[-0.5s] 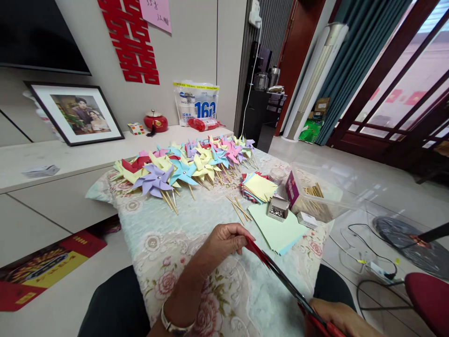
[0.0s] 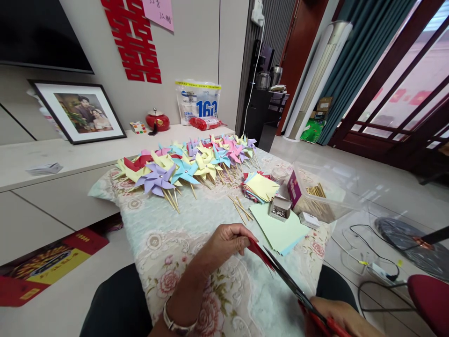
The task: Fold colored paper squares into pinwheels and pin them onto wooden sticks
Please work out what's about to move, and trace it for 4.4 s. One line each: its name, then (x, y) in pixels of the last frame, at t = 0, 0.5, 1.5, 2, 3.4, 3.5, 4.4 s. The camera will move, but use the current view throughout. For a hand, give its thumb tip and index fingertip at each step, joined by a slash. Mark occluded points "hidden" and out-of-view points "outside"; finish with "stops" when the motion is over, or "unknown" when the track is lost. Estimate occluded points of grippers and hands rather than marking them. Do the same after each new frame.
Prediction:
red-handled scissors: hidden (315, 277) (290, 236) stops
red paper square: (260, 252) (251, 231) (228, 212) (231, 215) (235, 215) stops
left hand: (255, 240)/(256, 243) (244, 225)/(243, 227) (226, 210)/(221, 219) (224, 210)/(222, 220) (229, 213)/(232, 208) (232, 217)/(232, 207) (233, 215)/(239, 211)

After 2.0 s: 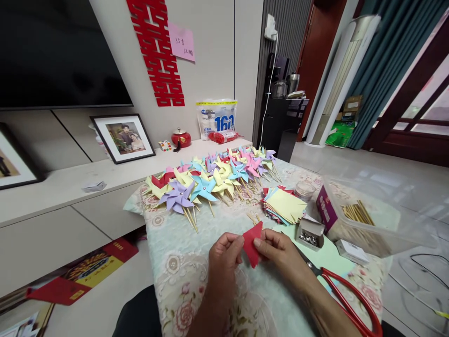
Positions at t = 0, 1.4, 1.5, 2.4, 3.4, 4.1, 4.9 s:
left hand: (243, 235)/(241, 246) (249, 239)/(252, 231) (252, 245)/(253, 231) (254, 243)/(261, 236) (250, 239)/(245, 226) (243, 234)/(238, 233) (246, 236)/(242, 234)
right hand: (252, 239)/(257, 253) (261, 239)/(259, 231) (262, 241)/(259, 231) (263, 235)/(263, 231) (263, 235)/(265, 232) (253, 251)/(251, 240) (252, 251)/(248, 240)

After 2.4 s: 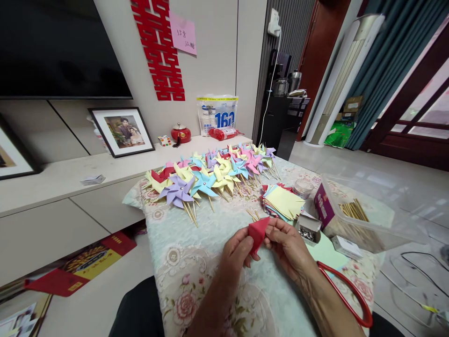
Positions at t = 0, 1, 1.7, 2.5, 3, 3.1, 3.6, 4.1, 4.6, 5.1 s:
red paper square: (257, 233) (252, 236) (246, 237) (249, 238) (260, 239) (263, 240) (266, 242) (254, 241) (250, 240) (244, 234)
left hand: (253, 236)/(260, 230) (250, 232)/(245, 221) (243, 228)/(238, 227) (246, 230)/(241, 229) (241, 227)/(245, 224) (246, 232)/(248, 225) (267, 260)/(263, 235) (258, 239)/(257, 236) (254, 238)/(253, 233) (249, 231)/(248, 226)
right hand: (262, 230)/(262, 225) (262, 229)/(265, 227) (252, 244)/(250, 234) (252, 244)/(248, 234) (263, 237)/(262, 218) (265, 237)/(264, 216) (267, 234)/(265, 220) (258, 238)/(255, 227) (256, 239)/(252, 228) (252, 246)/(244, 230)

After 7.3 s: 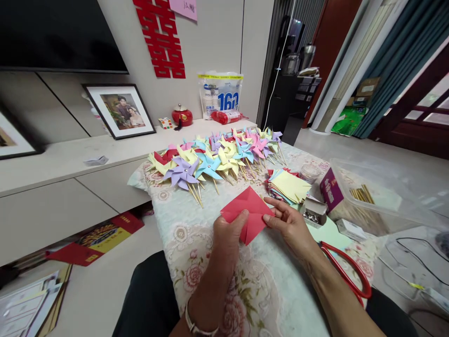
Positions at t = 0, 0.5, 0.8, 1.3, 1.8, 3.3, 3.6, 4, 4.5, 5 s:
red paper square: (248, 213) (246, 207) (250, 206) (250, 209) (247, 204) (255, 209) (255, 212) (253, 211) (249, 207) (250, 207)
left hand: (251, 210)/(248, 209) (252, 210)/(252, 206) (256, 210)/(254, 211) (255, 208)/(253, 213) (255, 209)/(251, 212) (256, 214)/(262, 217) (255, 215)/(257, 225) (257, 213)/(257, 214) (254, 210)/(254, 211) (254, 210)/(253, 207)
right hand: (263, 215)/(263, 199) (263, 213)/(263, 202) (260, 216)/(265, 214) (267, 209)/(272, 195) (261, 224)/(249, 224) (261, 218)/(265, 226) (261, 217)/(265, 226) (261, 219)/(261, 224) (262, 227)/(250, 225) (261, 226)/(251, 223)

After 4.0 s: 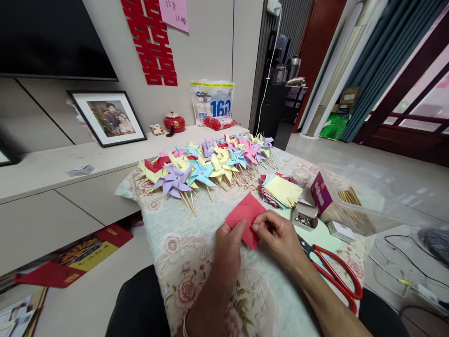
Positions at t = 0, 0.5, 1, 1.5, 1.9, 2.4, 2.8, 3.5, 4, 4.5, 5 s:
left hand: (250, 220)/(251, 220) (248, 217)/(247, 218) (247, 216)/(246, 213) (250, 218)/(248, 224) (250, 219)/(248, 215) (252, 218)/(252, 217) (252, 217)/(251, 217) (249, 219)/(250, 219) (251, 221)/(253, 224) (253, 222)/(253, 223) (249, 225)/(248, 230)
right hand: (255, 225)/(255, 230) (256, 233)/(244, 232) (255, 233)/(245, 230) (251, 232)/(250, 240) (257, 229)/(254, 234) (256, 232)/(253, 237) (257, 236)/(253, 241) (257, 230)/(255, 233) (257, 229)/(256, 233) (255, 227)/(257, 235) (269, 211)/(270, 196)

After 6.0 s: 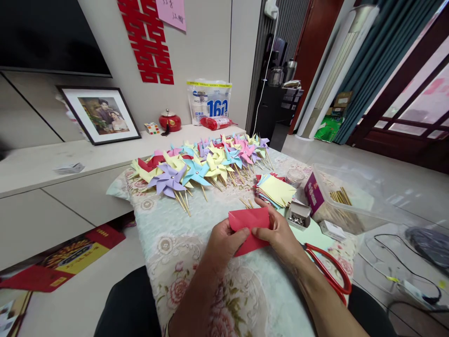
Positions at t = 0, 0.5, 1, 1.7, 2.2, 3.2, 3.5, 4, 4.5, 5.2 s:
red paper square: (250, 228) (250, 226) (235, 222) (235, 220) (240, 223) (243, 224) (243, 224) (242, 224) (249, 232) (254, 240)
left hand: (252, 230)/(251, 228) (254, 226)/(252, 217) (238, 220)/(237, 215) (237, 223)/(236, 218) (243, 227)/(242, 221) (245, 230)/(244, 223) (246, 232)/(245, 224) (244, 233)/(246, 228) (246, 239)/(247, 240) (244, 242)/(241, 239)
right hand: (254, 231)/(254, 199) (251, 227)/(254, 200) (256, 222)/(252, 220) (246, 235)/(245, 240) (250, 233)/(250, 240) (253, 233)/(252, 239) (253, 233)/(252, 240) (252, 234)/(251, 240) (259, 221)/(254, 199) (256, 241)/(247, 204)

